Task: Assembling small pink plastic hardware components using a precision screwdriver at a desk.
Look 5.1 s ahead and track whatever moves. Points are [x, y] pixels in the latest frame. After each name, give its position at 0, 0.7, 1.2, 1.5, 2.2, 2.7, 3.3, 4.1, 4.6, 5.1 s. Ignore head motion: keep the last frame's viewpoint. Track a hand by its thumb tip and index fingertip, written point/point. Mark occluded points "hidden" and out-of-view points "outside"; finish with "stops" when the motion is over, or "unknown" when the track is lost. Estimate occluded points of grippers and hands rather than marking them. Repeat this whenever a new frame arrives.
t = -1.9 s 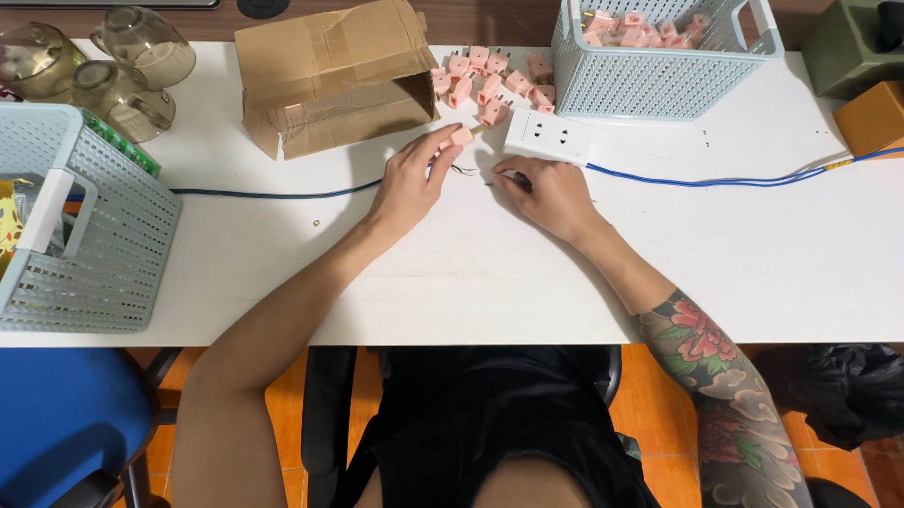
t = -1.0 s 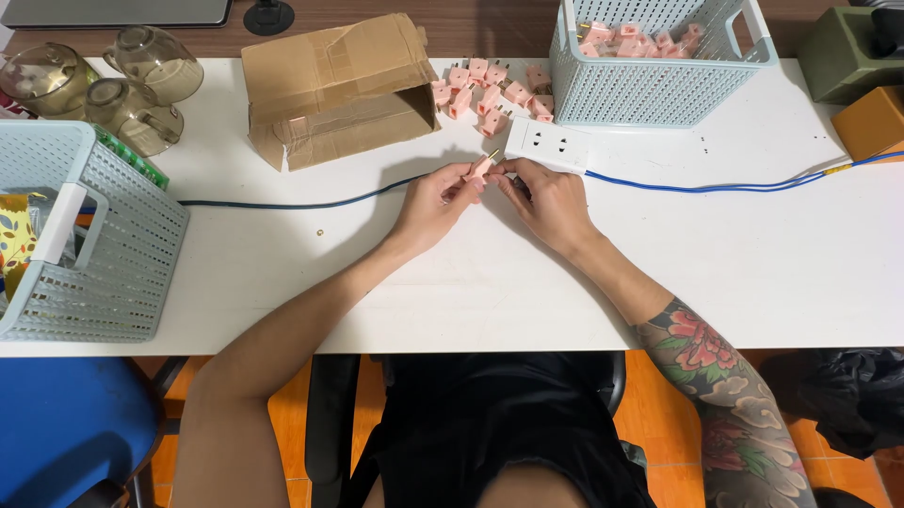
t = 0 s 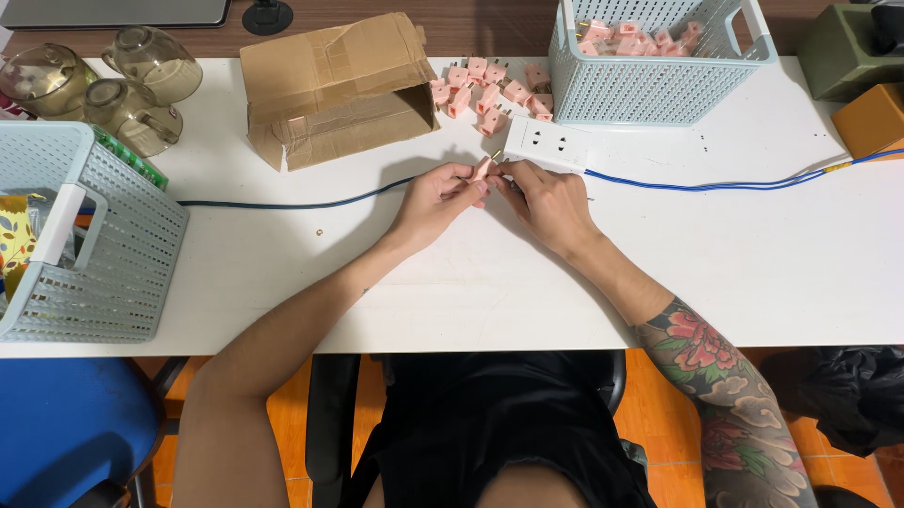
pink two-pin plug: [482, 169] [490, 173] [462, 140] [459, 140] [463, 143] stops
clear-handled screwdriver: [507, 178] [532, 158] [556, 139] [528, 163] [503, 171] [504, 165] [504, 170] stops
left hand: [486, 184]/[484, 176] [489, 191]/[488, 178] [457, 159]/[457, 147] [455, 157]/[455, 147] [461, 162]/[458, 155] [455, 154]/[458, 149] [457, 158]/[454, 146] [461, 167]/[457, 157] stops
right hand: [501, 178]/[503, 174] [494, 181]/[519, 158] [552, 138]/[562, 126] [525, 167]/[526, 153] [507, 178]/[508, 172] [517, 175]/[513, 171] [508, 183]/[515, 171] [508, 170]/[504, 166] [495, 184]/[506, 170] [501, 181]/[510, 171]

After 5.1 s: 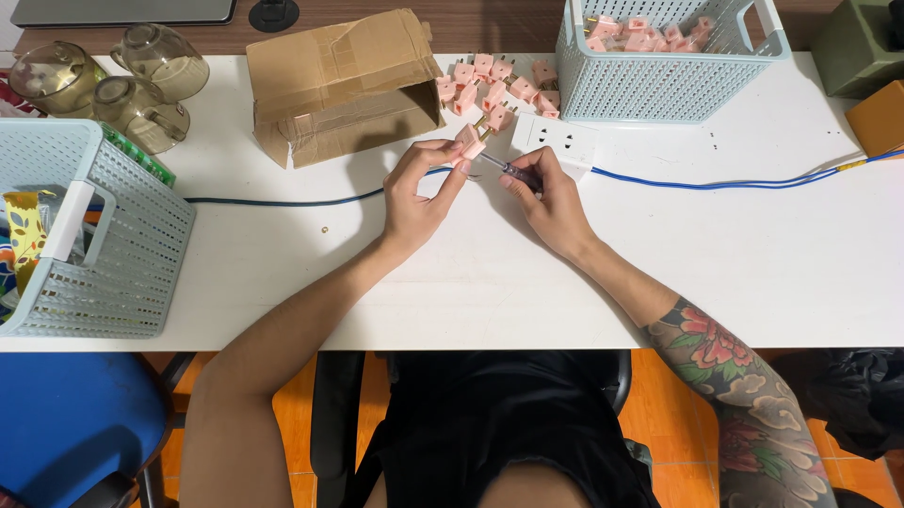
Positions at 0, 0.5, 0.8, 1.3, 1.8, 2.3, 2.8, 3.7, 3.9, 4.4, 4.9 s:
pink two-pin plug: [470, 141] [471, 144] [474, 147] [473, 147] [474, 147] [464, 150] [460, 140] [437, 136] [363, 118] [303, 123] [303, 130]
clear-handled screwdriver: [510, 168] [509, 169] [512, 171] [511, 172] [513, 171] [498, 181] [510, 180] [475, 170] stops
left hand: [465, 164]/[461, 156] [464, 166]/[461, 159] [467, 168]/[466, 160] [464, 167]/[463, 160] [464, 169]/[464, 161] [449, 169]/[451, 162] [453, 155]/[443, 135] [425, 164]/[399, 133] [421, 177]/[384, 142] [421, 202]/[400, 168] [415, 194]/[403, 164]
right hand: [506, 178]/[515, 168] [507, 178]/[510, 168] [506, 181]/[515, 168] [504, 182]/[510, 173] [506, 180]/[512, 170] [501, 188]/[496, 192] [510, 178]/[515, 177] [449, 149]/[452, 126] [370, 130]/[370, 108] [311, 121]/[311, 109] [310, 128]/[307, 107]

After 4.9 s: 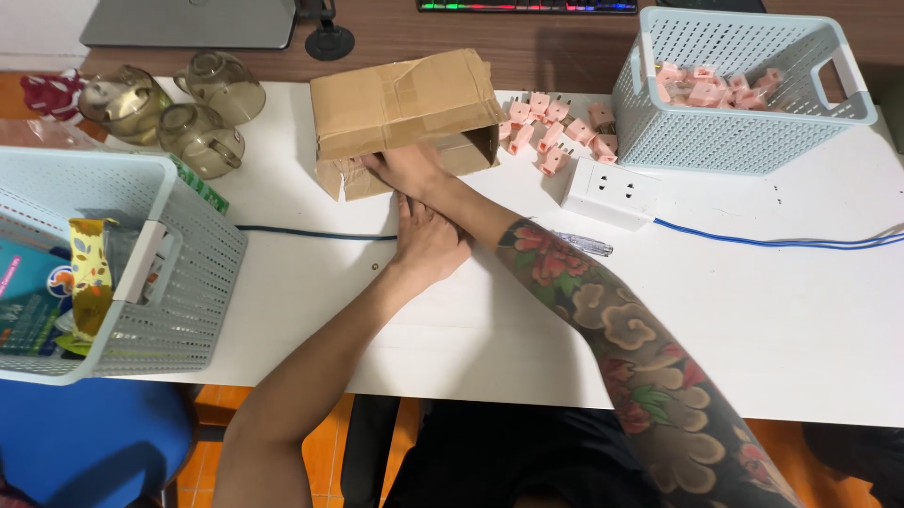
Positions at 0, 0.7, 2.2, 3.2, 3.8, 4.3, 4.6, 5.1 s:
dark blue cable: [373, 237] [386, 231] [392, 238] stops
left hand: [467, 231]/[454, 198] [517, 210]/[510, 211] [560, 252]/[550, 254] [557, 254]/[544, 263] [550, 243]/[538, 253] [550, 244]/[535, 259] [552, 247]/[539, 261] [554, 250]/[539, 256]
right hand: [365, 158]/[363, 136] [576, 217]/[577, 202] [571, 254]/[573, 240] [569, 255]/[567, 248] [573, 242]/[576, 236] [562, 247]/[564, 235] [563, 251]/[564, 245] [562, 252]/[565, 242]

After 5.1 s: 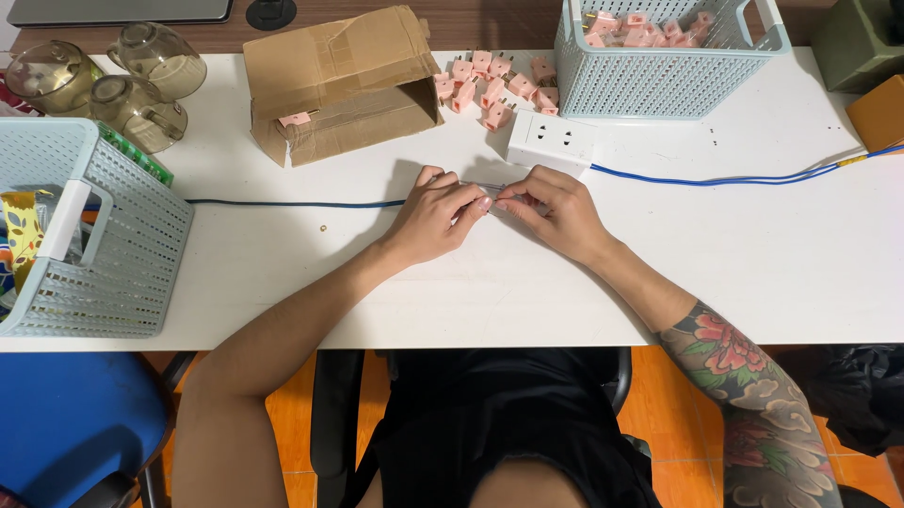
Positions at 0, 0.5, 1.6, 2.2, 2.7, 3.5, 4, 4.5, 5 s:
pink two-pin plug: [496, 116] [496, 116] [496, 116] [496, 116] [491, 123] [486, 133] [506, 197] [504, 212] [510, 214]
clear-handled screwdriver: [494, 186] [494, 186] [494, 186] [512, 190] [557, 140] [577, 135] [562, 158] [535, 180] [524, 189]
left hand: [489, 204]/[478, 212] [485, 199]/[478, 205] [482, 191]/[477, 196] [468, 182]/[466, 183] [493, 136]/[503, 111] [482, 147]/[480, 125] [499, 211]/[507, 186] [505, 225]/[502, 205] [512, 231]/[504, 211]
right hand: [499, 206]/[502, 197] [507, 199]/[508, 194] [500, 199]/[497, 196] [523, 198]/[529, 187] [556, 153]/[568, 142] [568, 138]/[576, 125] [575, 154]/[577, 126] [538, 182]/[533, 149] [524, 191]/[518, 171]

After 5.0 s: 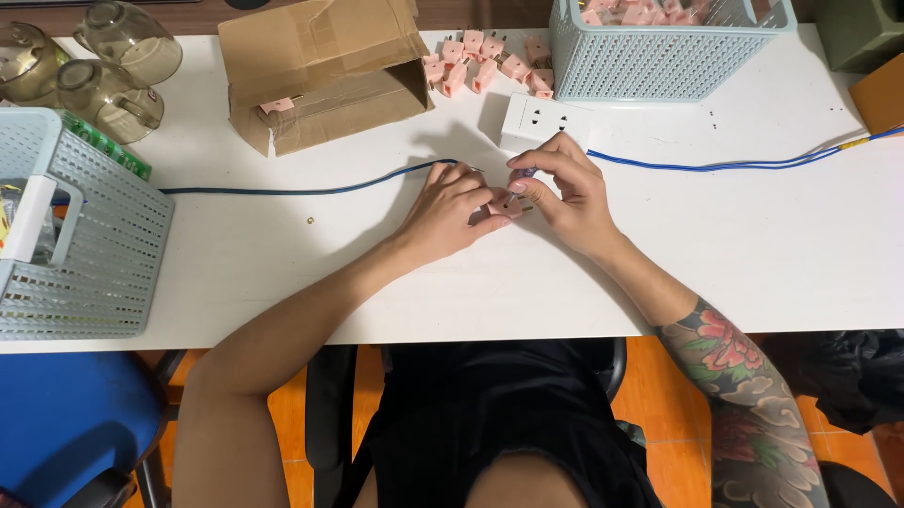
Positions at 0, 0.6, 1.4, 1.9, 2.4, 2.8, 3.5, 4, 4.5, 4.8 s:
pink two-pin plug: [504, 205] [506, 206] [506, 207] [506, 208] [507, 209] [507, 209] [507, 208] [509, 207] [507, 196] [480, 166]
clear-handled screwdriver: [518, 179] [521, 177] [522, 180] [520, 181] [523, 178] [522, 178] [521, 181] [525, 171] [601, 144] [559, 199]
left hand: [507, 221]/[498, 201] [504, 222]/[502, 199] [503, 222]/[501, 200] [502, 222]/[500, 199] [501, 223]/[499, 199] [501, 223]/[500, 201] [504, 224]/[499, 201] [505, 225]/[499, 203] [495, 180]/[509, 173] [462, 154]/[474, 141]
right hand: [518, 181]/[512, 161] [523, 176]/[513, 153] [529, 174]/[511, 151] [513, 189]/[506, 159] [523, 179]/[513, 149] [524, 179]/[513, 148] [525, 176]/[508, 151] [519, 180]/[520, 138] [569, 135]/[594, 86] [527, 201]/[523, 196]

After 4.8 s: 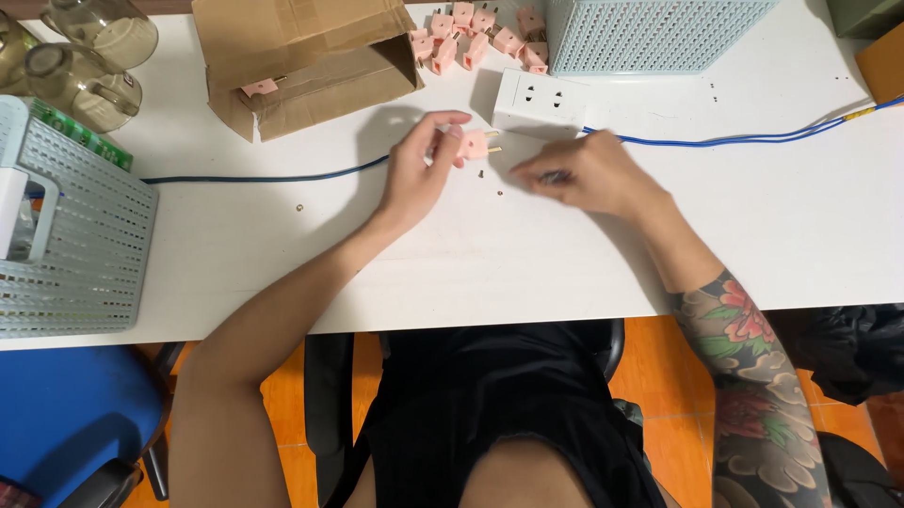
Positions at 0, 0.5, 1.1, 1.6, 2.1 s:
pink two-pin plug: [473, 144] [461, 140] [462, 142] [464, 144] [482, 169]
clear-handled screwdriver: [557, 178] [526, 204] [512, 187] [507, 175] [533, 177]
left hand: [454, 132]/[466, 118] [441, 125]/[454, 116] [442, 129]/[454, 118] [447, 133]/[460, 124] [470, 155]/[482, 152]
right hand: [523, 181]/[519, 175] [494, 203]/[485, 196] [491, 182]/[485, 174] [487, 168]/[483, 161] [489, 186]/[490, 152]

